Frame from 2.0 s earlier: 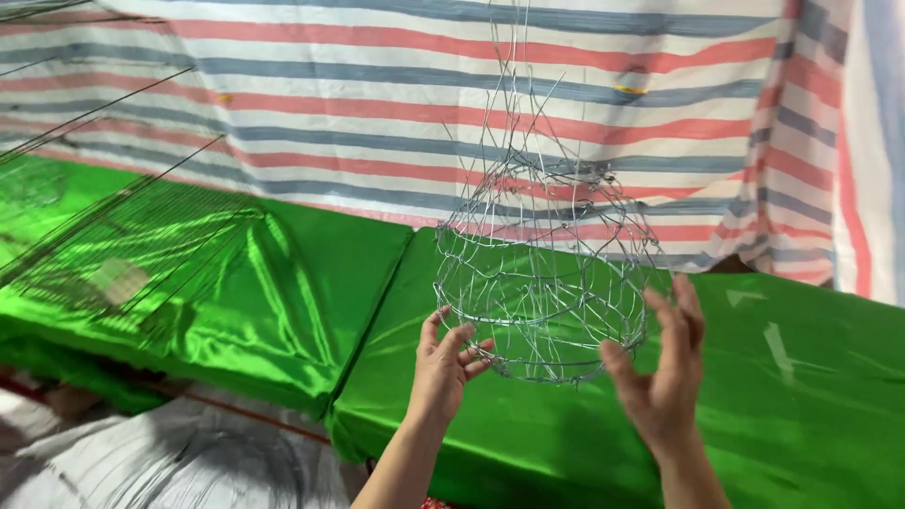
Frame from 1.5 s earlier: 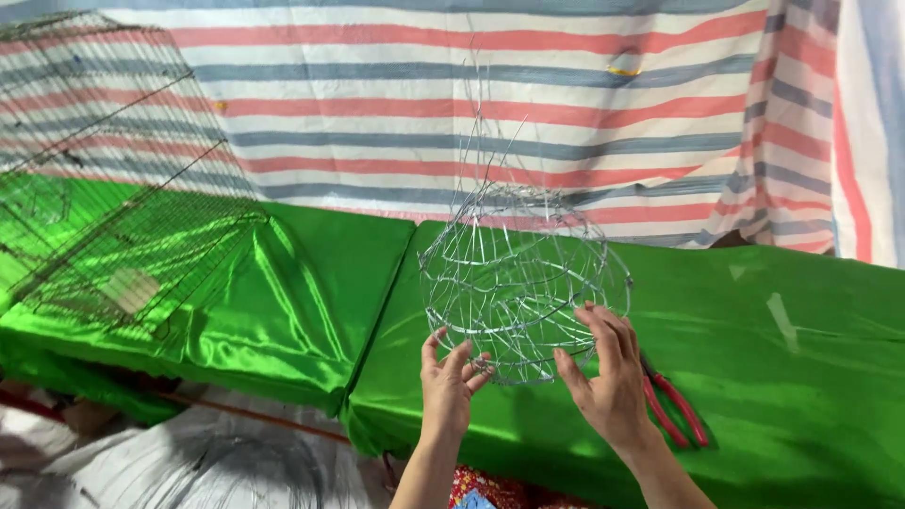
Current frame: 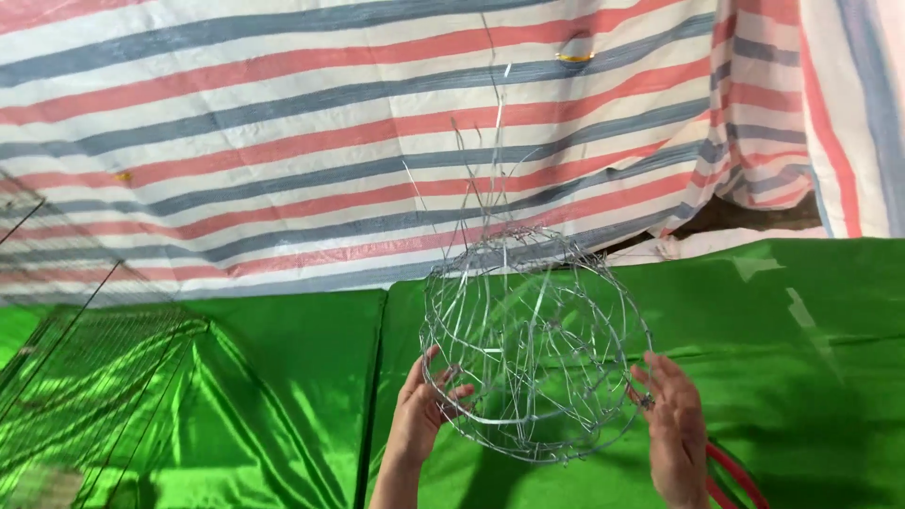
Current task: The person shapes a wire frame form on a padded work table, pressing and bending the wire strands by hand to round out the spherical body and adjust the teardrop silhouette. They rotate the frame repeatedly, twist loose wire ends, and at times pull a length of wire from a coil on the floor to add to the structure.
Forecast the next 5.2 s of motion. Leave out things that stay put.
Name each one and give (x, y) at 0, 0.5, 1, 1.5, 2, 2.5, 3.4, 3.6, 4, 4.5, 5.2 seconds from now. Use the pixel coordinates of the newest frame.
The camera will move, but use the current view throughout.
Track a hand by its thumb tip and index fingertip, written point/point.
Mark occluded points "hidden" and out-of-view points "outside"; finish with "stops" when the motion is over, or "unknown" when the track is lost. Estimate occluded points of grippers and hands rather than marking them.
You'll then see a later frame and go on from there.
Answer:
teardrop-shaped silver wire frame: (534, 344) (562, 371) (544, 386) (545, 379) (552, 386) (559, 387) (560, 380) (559, 376) (562, 377) (566, 354) (548, 332)
left hand: (437, 384)/(436, 348) (497, 446)/(463, 404) outside/(489, 469) outside/(494, 457) outside/(519, 505) (571, 486)/(548, 474) (570, 475)/(547, 464) (560, 469)/(534, 454) (532, 423)/(507, 389) (533, 364)/(510, 342) (478, 302)/(458, 320)
right hand: (661, 404)/(656, 362) (693, 373)/(680, 336) (633, 324)/(608, 311) (652, 328)/(637, 328) (689, 404)/(687, 386) (615, 498)/(610, 477) (604, 482)/(599, 466) (606, 482)/(599, 462) (614, 483)/(607, 463) (614, 431)/(607, 405) (608, 433)/(599, 407)

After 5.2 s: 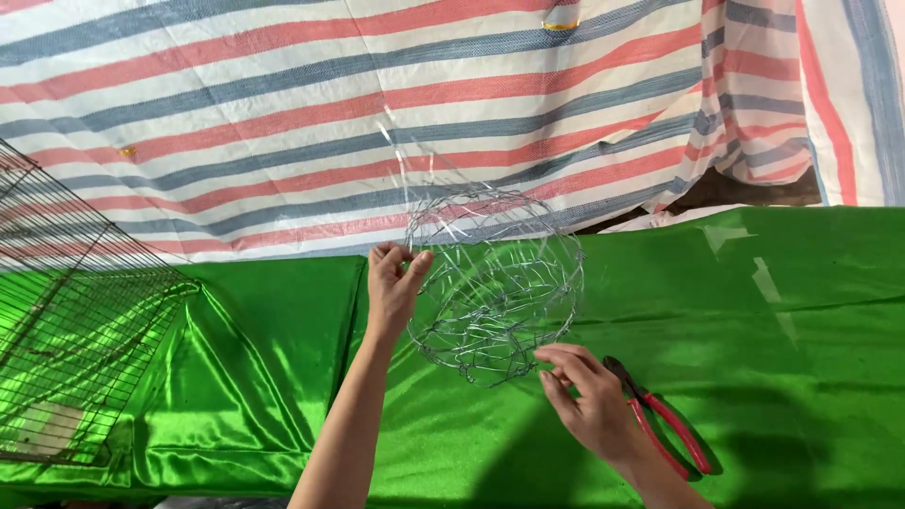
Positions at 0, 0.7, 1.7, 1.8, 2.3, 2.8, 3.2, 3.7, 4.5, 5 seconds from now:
teardrop-shaped silver wire frame: (495, 286) (478, 281) (503, 284) (506, 286) (514, 279) (514, 290) (515, 292) (503, 265) (492, 257) (496, 269)
left hand: (427, 256)/(411, 274) (401, 260)/(389, 280) (450, 264)/(441, 271) (451, 271)/(421, 255) (544, 388)/(541, 377) (531, 395)/(526, 392) (537, 401)/(527, 370) (501, 350)/(492, 336) (496, 321)/(490, 314) (502, 344)/(503, 335)
right hand: (544, 378)/(538, 355) (505, 356)/(505, 330) (544, 344)/(544, 335) (548, 348)/(547, 339) (555, 368)/(555, 355) (557, 385)/(557, 382) (564, 377)/(574, 351) (532, 305)/(541, 305) (512, 298)/(519, 297) (522, 322)/(528, 322)

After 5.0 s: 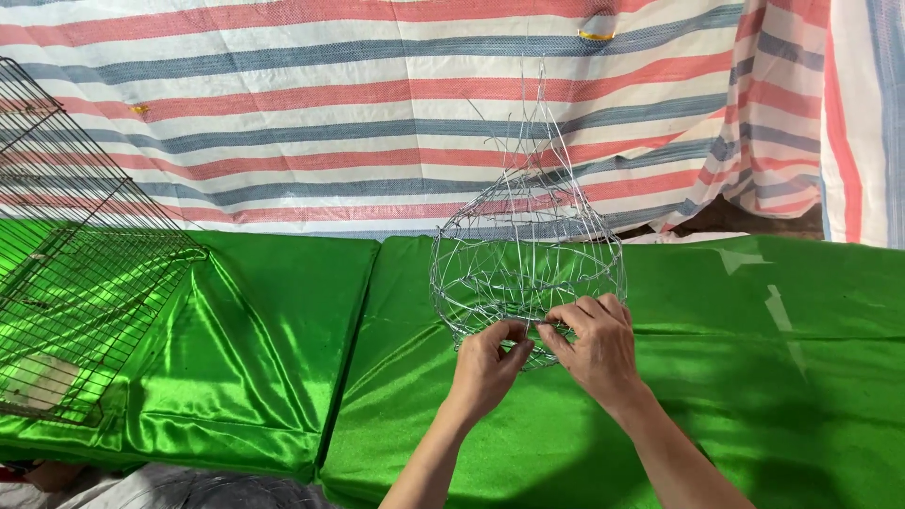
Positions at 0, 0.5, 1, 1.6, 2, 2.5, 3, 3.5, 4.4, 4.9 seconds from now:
teardrop-shaped silver wire frame: (527, 269) (527, 272) (530, 274) (531, 293) (531, 307) (529, 304) (537, 305) (545, 310) (562, 316) (504, 315)
left hand: (528, 344)/(530, 336) (520, 345)/(535, 350) (535, 352)/(537, 359) (549, 390)/(543, 391) (544, 411)/(543, 409) (488, 456)/(492, 447) (460, 408)/(456, 387) (450, 363)/(445, 340) (489, 395)/(471, 350) (454, 413)/(448, 379)
right hand: (548, 324)/(553, 325) (552, 328)/(559, 326) (555, 346)/(565, 335) (562, 383)/(571, 369) (565, 399)/(569, 382) (566, 401)/(568, 384) (576, 407)/(575, 389) (585, 409)/(584, 396) (648, 371)/(650, 369) (590, 359)/(592, 355)

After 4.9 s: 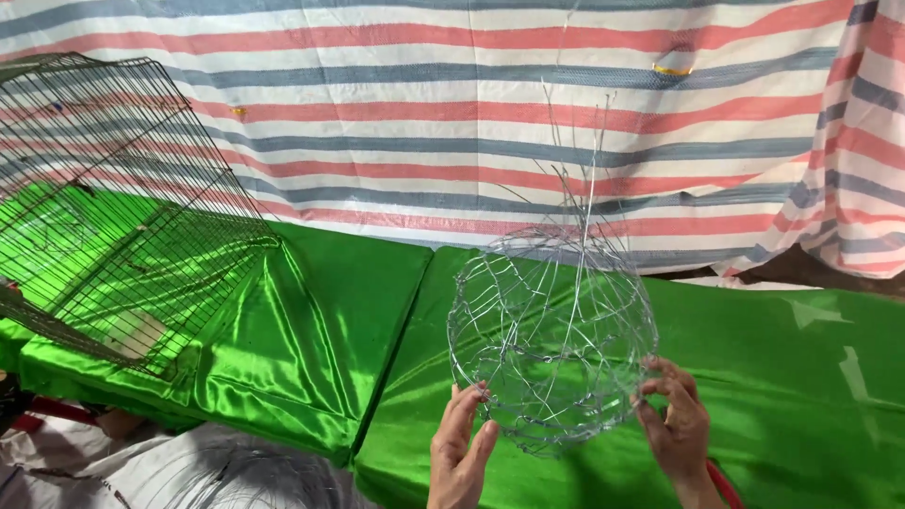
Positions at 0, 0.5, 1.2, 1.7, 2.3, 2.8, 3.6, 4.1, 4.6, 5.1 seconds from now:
teardrop-shaped silver wire frame: (553, 336) (535, 325) (532, 336) (529, 338) (531, 337) (541, 301) (549, 279) stops
left hand: (495, 424)/(491, 391) (496, 424)/(492, 396) (498, 428)/(501, 436) (502, 429)/(501, 439) (504, 430)/(504, 439) (503, 361)/(510, 342) (528, 371)/(512, 344) (537, 354)/(514, 340) (544, 358)/(517, 346) (537, 358)/(520, 359)
right hand: (638, 394)/(641, 391) (623, 382)/(620, 368) (572, 432)/(571, 413) (542, 432)/(547, 401) (548, 436)/(551, 403) (571, 338)/(568, 295) (582, 274)/(587, 268) (584, 272)/(595, 282) (586, 280)/(597, 289) (584, 285)/(595, 282)

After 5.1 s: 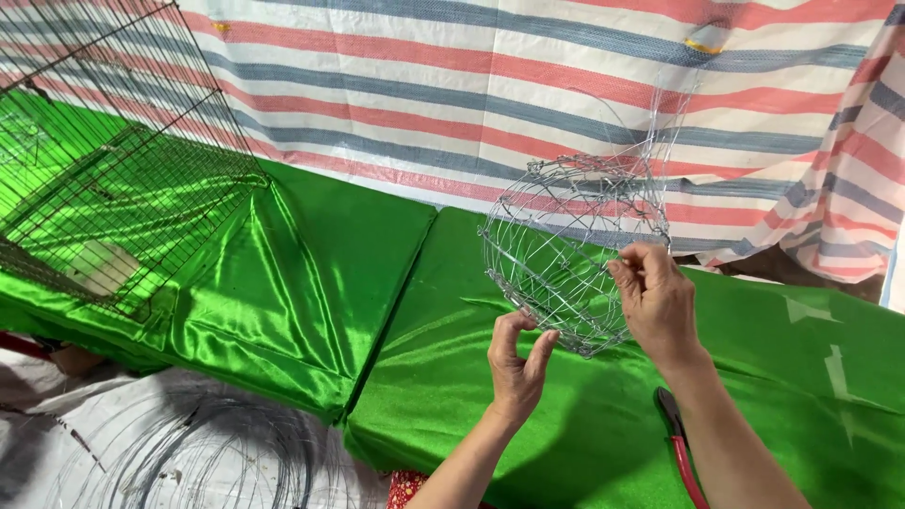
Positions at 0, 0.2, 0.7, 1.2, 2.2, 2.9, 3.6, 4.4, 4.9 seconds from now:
teardrop-shaped silver wire frame: (574, 252) (576, 253) (580, 257) (583, 255) (575, 252) (609, 243) (599, 285) (551, 275) (523, 278)
left hand: (554, 331)/(535, 330) (550, 335)/(533, 324) (539, 341)/(527, 325) (551, 344)/(529, 321) (522, 346)/(510, 328) (471, 332)/(450, 299) (482, 266)/(478, 257) (475, 300)/(480, 299) (477, 328)/(476, 315)
right hand: (615, 261)/(625, 259) (616, 268)/(624, 257) (612, 280)/(609, 262) (578, 298)/(589, 266) (575, 289)/(581, 261) (657, 260)/(663, 251) (643, 355)/(648, 349) (577, 338)/(584, 304) (606, 422)/(616, 388)

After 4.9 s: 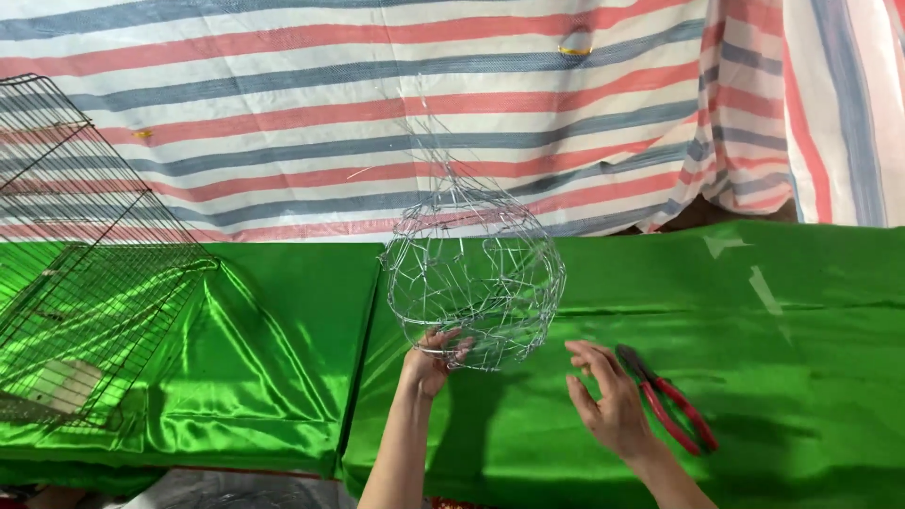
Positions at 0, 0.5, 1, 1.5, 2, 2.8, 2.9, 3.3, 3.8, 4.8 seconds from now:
teardrop-shaped silver wire frame: (474, 280) (473, 285) (536, 279) (550, 268) (549, 264) (550, 265) (553, 263) (559, 261) (537, 284) (533, 301)
left hand: (444, 337)/(441, 326) (448, 341)/(444, 331) (487, 328)/(481, 314) (498, 343)/(500, 323) (491, 329)/(505, 329) (486, 329)/(494, 321) (487, 323)/(497, 323) (495, 321)/(503, 322) (484, 340)/(474, 316) (478, 345)/(458, 326)
right hand: (570, 379)/(569, 347) (644, 419)/(642, 385) (625, 351)/(632, 310) (633, 328)/(638, 299) (627, 331)/(632, 301) (625, 335)/(632, 309) (626, 336)/(636, 309) (643, 329)/(647, 311) (612, 343)/(612, 321) (606, 356)/(604, 329)

